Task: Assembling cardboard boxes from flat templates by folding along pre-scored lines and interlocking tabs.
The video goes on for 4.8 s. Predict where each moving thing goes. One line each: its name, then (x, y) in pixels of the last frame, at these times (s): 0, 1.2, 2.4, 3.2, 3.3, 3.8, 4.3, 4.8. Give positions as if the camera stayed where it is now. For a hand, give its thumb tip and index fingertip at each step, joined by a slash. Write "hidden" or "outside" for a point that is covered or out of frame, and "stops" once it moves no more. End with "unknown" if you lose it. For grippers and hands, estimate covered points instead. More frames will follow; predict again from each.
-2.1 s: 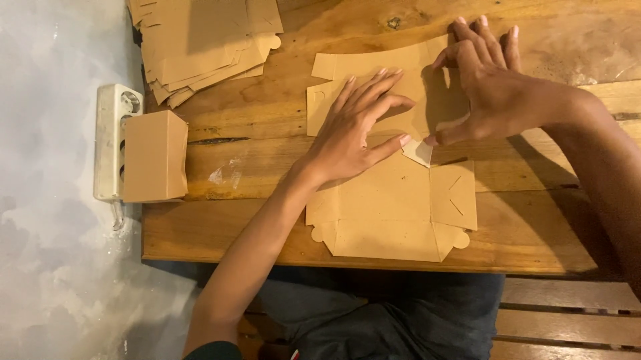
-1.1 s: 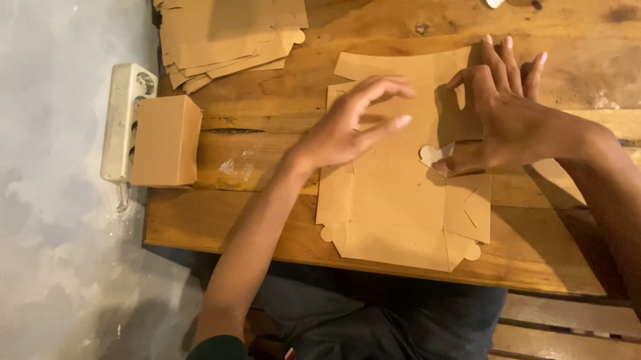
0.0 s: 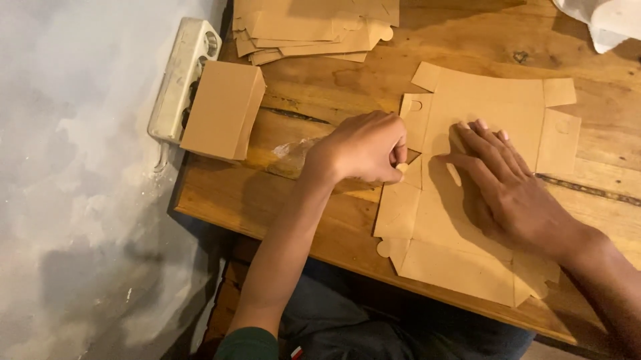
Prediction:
left hand: (390, 176)/(394, 170) (425, 179)/(427, 138) (429, 187)/(426, 137) (424, 168)/(425, 137) (425, 175)/(424, 136) (426, 179)/(425, 138) (423, 165)/(424, 136) (427, 191)/(428, 142)
right hand: (468, 192)/(445, 155) (472, 189)/(452, 167) stops

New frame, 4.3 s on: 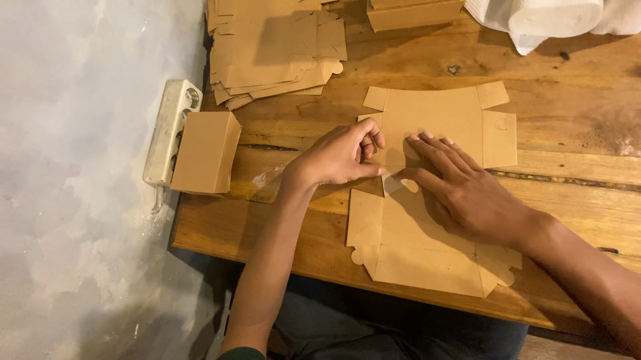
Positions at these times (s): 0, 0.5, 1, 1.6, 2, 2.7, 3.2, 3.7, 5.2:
left hand: (382, 176)/(379, 151) (387, 199)/(382, 155) (380, 173)/(380, 154) (386, 186)/(380, 157) (401, 213)/(409, 181) (393, 345)/(389, 339) (383, 341)/(401, 350) (361, 187)/(395, 157) (459, 192)/(459, 105)
right hand: (425, 193)/(402, 173) (424, 191)/(402, 174) (424, 190)/(403, 169) (482, 184)/(451, 172) (481, 189)/(461, 181) (489, 188)/(465, 185) (489, 188)/(467, 180) (494, 193)/(476, 186) (535, 142)/(506, 135)

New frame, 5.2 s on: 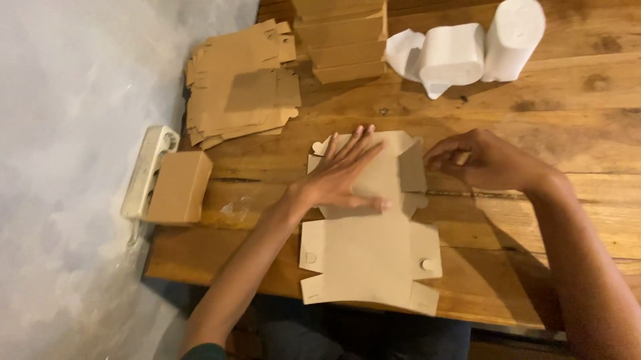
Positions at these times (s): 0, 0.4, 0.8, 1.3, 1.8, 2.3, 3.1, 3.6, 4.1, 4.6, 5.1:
flat brown cardboard box template: (369, 215) (372, 226) stops
left hand: (385, 208)/(384, 140) (389, 191)/(387, 141) (389, 204)/(386, 175) (391, 208)/(386, 173) (391, 211)/(386, 175) (390, 210)/(386, 176) (391, 211)/(386, 175) (392, 210)/(385, 177) (392, 210)/(386, 178) (392, 209)/(387, 174) (391, 210)/(384, 178)
right hand: (440, 166)/(422, 162) (410, 198)/(403, 172) (408, 212)/(419, 164) (402, 191)/(421, 164) (403, 182)/(418, 153) (400, 214)/(417, 156) (408, 174)/(420, 155) (401, 197)/(425, 162) (405, 208)/(422, 158) (411, 175)/(421, 160) (402, 200)/(421, 159)

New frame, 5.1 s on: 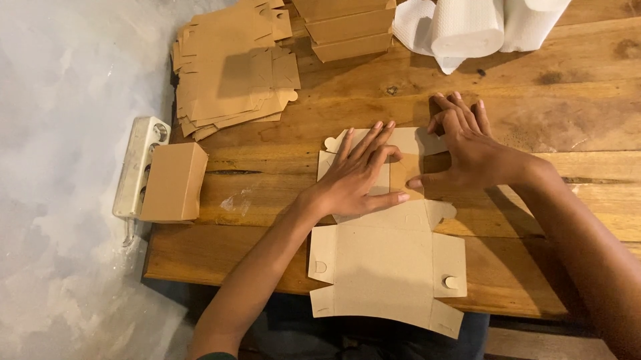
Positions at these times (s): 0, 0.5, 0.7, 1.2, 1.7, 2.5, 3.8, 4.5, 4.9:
left hand: (406, 199)/(396, 164) (407, 198)/(396, 164) (408, 198)/(397, 163) (406, 198)/(398, 162) (407, 198)/(397, 163) (399, 198)/(403, 161) (345, 163)/(363, 153) (351, 196)/(357, 146) (350, 160)/(351, 142)
right hand: (416, 187)/(435, 142) (417, 195)/(436, 149) (415, 181)/(436, 144) (420, 168)/(437, 143) (418, 200)/(430, 144) (418, 186)/(416, 142) (386, 189)/(366, 159) (391, 185)/(368, 166) (390, 183)/(367, 165)

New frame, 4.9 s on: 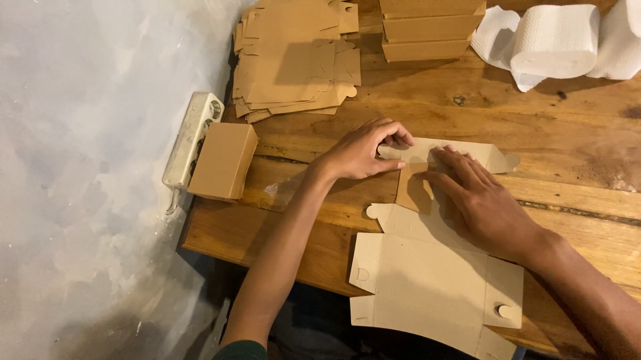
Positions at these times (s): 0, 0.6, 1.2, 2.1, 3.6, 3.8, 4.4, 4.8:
flat brown cardboard box template: (438, 237) (438, 237) (438, 237) (412, 252) (442, 233) stops
left hand: (405, 167)/(409, 149) (401, 205)/(415, 144) (402, 168)/(408, 146) (352, 83)/(394, 97) (469, 235)/(478, 171) (469, 230)/(475, 173) (466, 223)/(471, 177) (470, 220)/(478, 165)
right hand: (445, 197)/(423, 175) (441, 197)/(424, 176) (453, 182)/(440, 161) (394, 205)/(407, 204) (476, 219)/(498, 141) (480, 213)/(501, 141) (482, 169)/(507, 136) (478, 207)/(501, 135)

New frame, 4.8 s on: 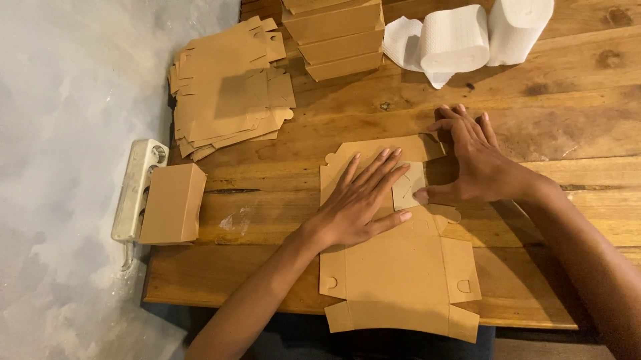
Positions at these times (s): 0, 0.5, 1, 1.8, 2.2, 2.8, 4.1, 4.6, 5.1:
left hand: (409, 215)/(408, 163) (408, 215)/(409, 163) (408, 215)/(409, 163) (375, 181)/(373, 147) (330, 166)/(331, 133) (324, 162)/(331, 127) (335, 161)/(340, 154) (356, 179)/(352, 142) (357, 198)/(355, 136)
right hand: (419, 200)/(426, 131) (418, 177)/(429, 128) (420, 181)/(430, 130) (424, 183)/(409, 140) (422, 192)/(408, 137) (419, 165)/(414, 133) (413, 199)/(368, 141) (395, 200)/(361, 175) (395, 202)/(363, 176)

